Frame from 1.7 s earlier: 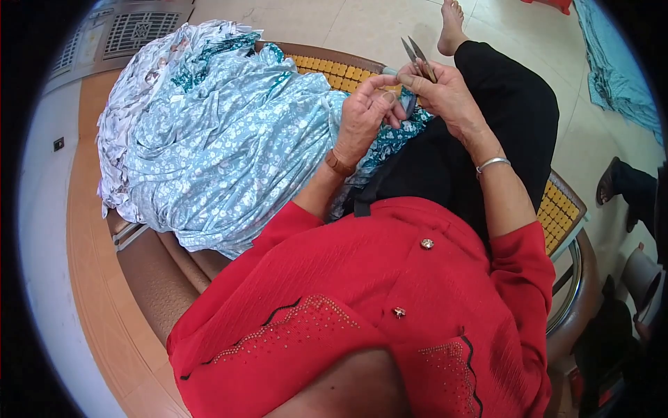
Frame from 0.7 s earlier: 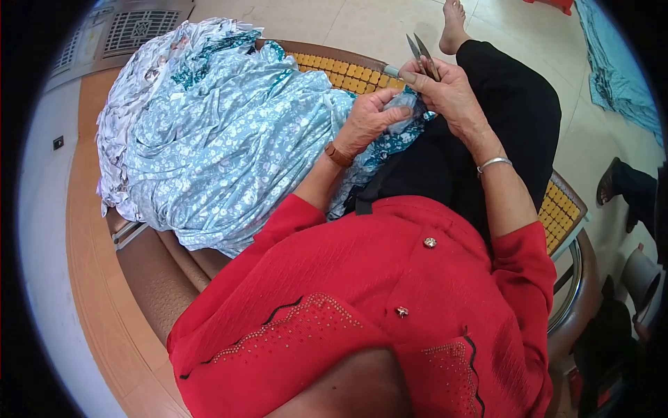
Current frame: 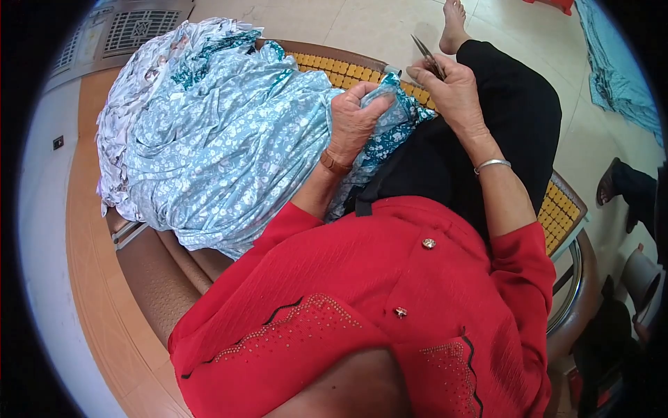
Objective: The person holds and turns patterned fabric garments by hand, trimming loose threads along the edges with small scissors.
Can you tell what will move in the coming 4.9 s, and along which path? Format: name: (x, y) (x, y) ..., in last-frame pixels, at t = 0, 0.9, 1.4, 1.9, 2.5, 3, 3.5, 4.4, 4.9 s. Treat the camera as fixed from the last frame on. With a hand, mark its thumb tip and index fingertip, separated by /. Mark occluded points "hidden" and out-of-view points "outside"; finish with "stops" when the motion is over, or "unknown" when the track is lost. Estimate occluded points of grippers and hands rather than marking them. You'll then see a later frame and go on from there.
small thread scissors: (431, 60) (423, 59) (428, 58) (430, 58) (428, 58) (421, 66) (427, 62) (407, 81) (432, 63)
left hand: (387, 102)/(383, 94) (373, 87)/(379, 81) (360, 76)/(377, 92) (362, 78)/(377, 98) (372, 89)/(376, 95) (367, 85)/(373, 96) (384, 91)/(391, 86) (381, 91)/(391, 96) (377, 117)/(389, 113)
right hand: (410, 78)/(411, 74) (405, 75)/(407, 77) (411, 66)/(414, 74) (413, 65)/(415, 73) (409, 69)/(409, 72) (401, 86)/(404, 81) (408, 75)/(411, 80) (391, 102)/(395, 94) (412, 76)/(416, 71)

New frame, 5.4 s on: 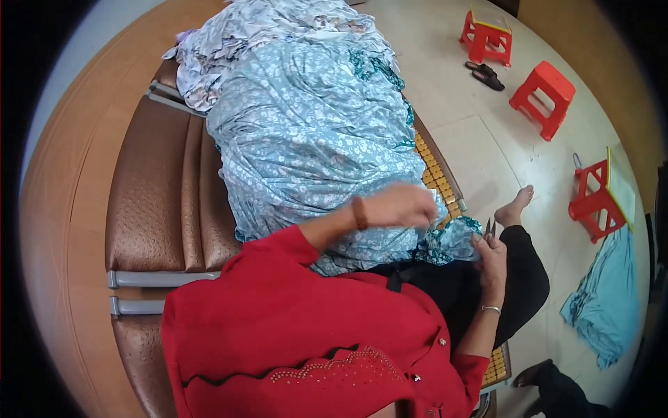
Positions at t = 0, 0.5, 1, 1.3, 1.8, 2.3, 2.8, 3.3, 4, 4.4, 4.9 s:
small thread scissors: (490, 233) (479, 237) (469, 241) (442, 195) (408, 200) (464, 218) (482, 221) (479, 217) (468, 216) (466, 219) (453, 225)
teal floral garment: (417, 242) (400, 233) (402, 259) (432, 207) (432, 207) (432, 207) hidden hidden hidden hidden hidden
teal floral garment: hidden hidden (314, 132) (315, 126) (350, 136) (380, 138) (421, 207) (402, 215) stops
left hand: (423, 219)/(423, 215) (308, 83)/(309, 76) (408, 219)/(405, 218) (399, 218)/(394, 215) (372, 114)/(369, 112) (413, 117)/(414, 120) (439, 187)/(445, 190) (430, 211)/(432, 213) (434, 196)/(444, 196) (431, 206)/(442, 205) (429, 204)/(438, 202)
right hand: (478, 238)/(479, 236) (447, 249)/(445, 249) (456, 239)/(453, 240) (423, 199)/(418, 201) (391, 207)/(391, 205) (447, 218)/(444, 218) (468, 220)/(464, 214) (464, 215)/(459, 214) (450, 216)/(451, 212) (445, 220)/(448, 218) (436, 224)/(442, 223)

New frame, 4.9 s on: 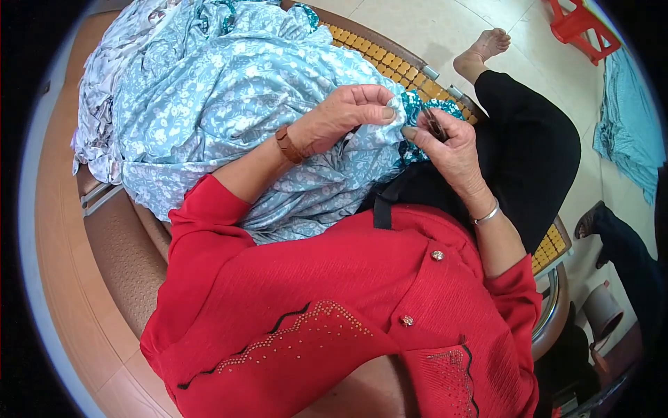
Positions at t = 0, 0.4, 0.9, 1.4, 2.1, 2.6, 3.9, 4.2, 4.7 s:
small thread scissors: (434, 124) (444, 115) (443, 109) (439, 119) (439, 112) (423, 107) (424, 105) (415, 112) (432, 104)
teal floral garment: (360, 144) (363, 146) (363, 147) (371, 154) (372, 151) (375, 146) stops
left hand: (386, 115)/(398, 104) (385, 120)/(398, 111) (388, 117)/(397, 107) (392, 112)/(401, 113) (389, 113)/(394, 120) (387, 109)/(395, 113) (388, 117)/(398, 113) (388, 116)/(397, 113) (387, 120)/(396, 118)
right hand: (409, 135)/(417, 129) (415, 128)/(423, 125) (416, 127)/(417, 113) (407, 137)/(407, 122) (415, 123)/(411, 117) (427, 117)/(425, 101) (422, 118)/(422, 105) stops

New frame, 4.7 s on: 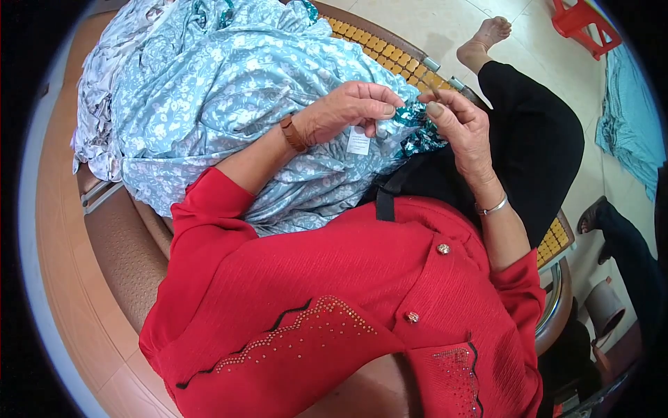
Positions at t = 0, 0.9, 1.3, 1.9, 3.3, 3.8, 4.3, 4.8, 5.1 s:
small thread scissors: (435, 96) (438, 116) (498, 86) (479, 79) (441, 98) (433, 101) stops
teal floral garment: (380, 141) (376, 152) (379, 101) (375, 96) (365, 145) (365, 148) (365, 143) stops
left hand: (390, 113)/(399, 111) (392, 129)/(398, 116) (392, 149)/(376, 143) (373, 168)/(364, 162) (382, 119)/(397, 104) (391, 126)/(395, 114) (391, 119)/(388, 110) (390, 129)/(392, 125) (388, 125)/(387, 123)
right hand: (424, 113)/(422, 98) (419, 125)/(418, 110) (464, 93)/(465, 82) (464, 84)/(461, 74) (415, 119)/(413, 108) stops

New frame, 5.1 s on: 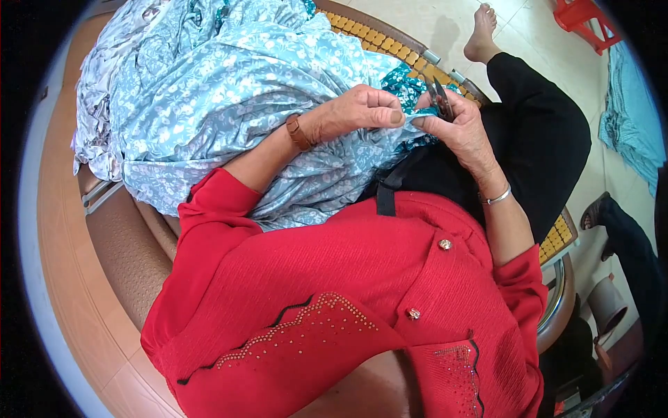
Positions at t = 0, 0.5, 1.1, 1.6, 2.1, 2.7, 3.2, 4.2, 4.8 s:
small thread scissors: (440, 100) (435, 102) (430, 102) (434, 100) (431, 103) (428, 105) (424, 107) (419, 116) (418, 115)
left hand: (396, 129)/(394, 126) (397, 138)/(394, 132) (392, 144)/(395, 139) (395, 130)/(401, 124) (392, 143)/(395, 139) stops

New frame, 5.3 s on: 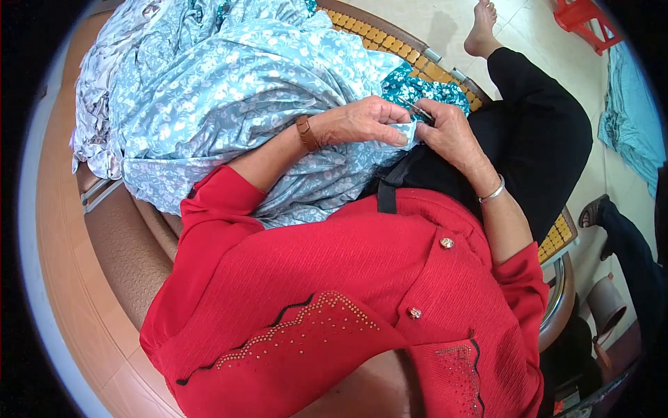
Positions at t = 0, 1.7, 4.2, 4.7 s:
small thread scissors: (422, 113) (429, 105) (441, 92) (441, 92)
left hand: (402, 141)/(402, 139) (401, 138)/(399, 136) (395, 134)/(409, 122) (395, 135)/(409, 123)
right hand: (421, 128)/(421, 121) (424, 122)/(422, 114) (423, 112)/(425, 107) (423, 112)/(425, 107)

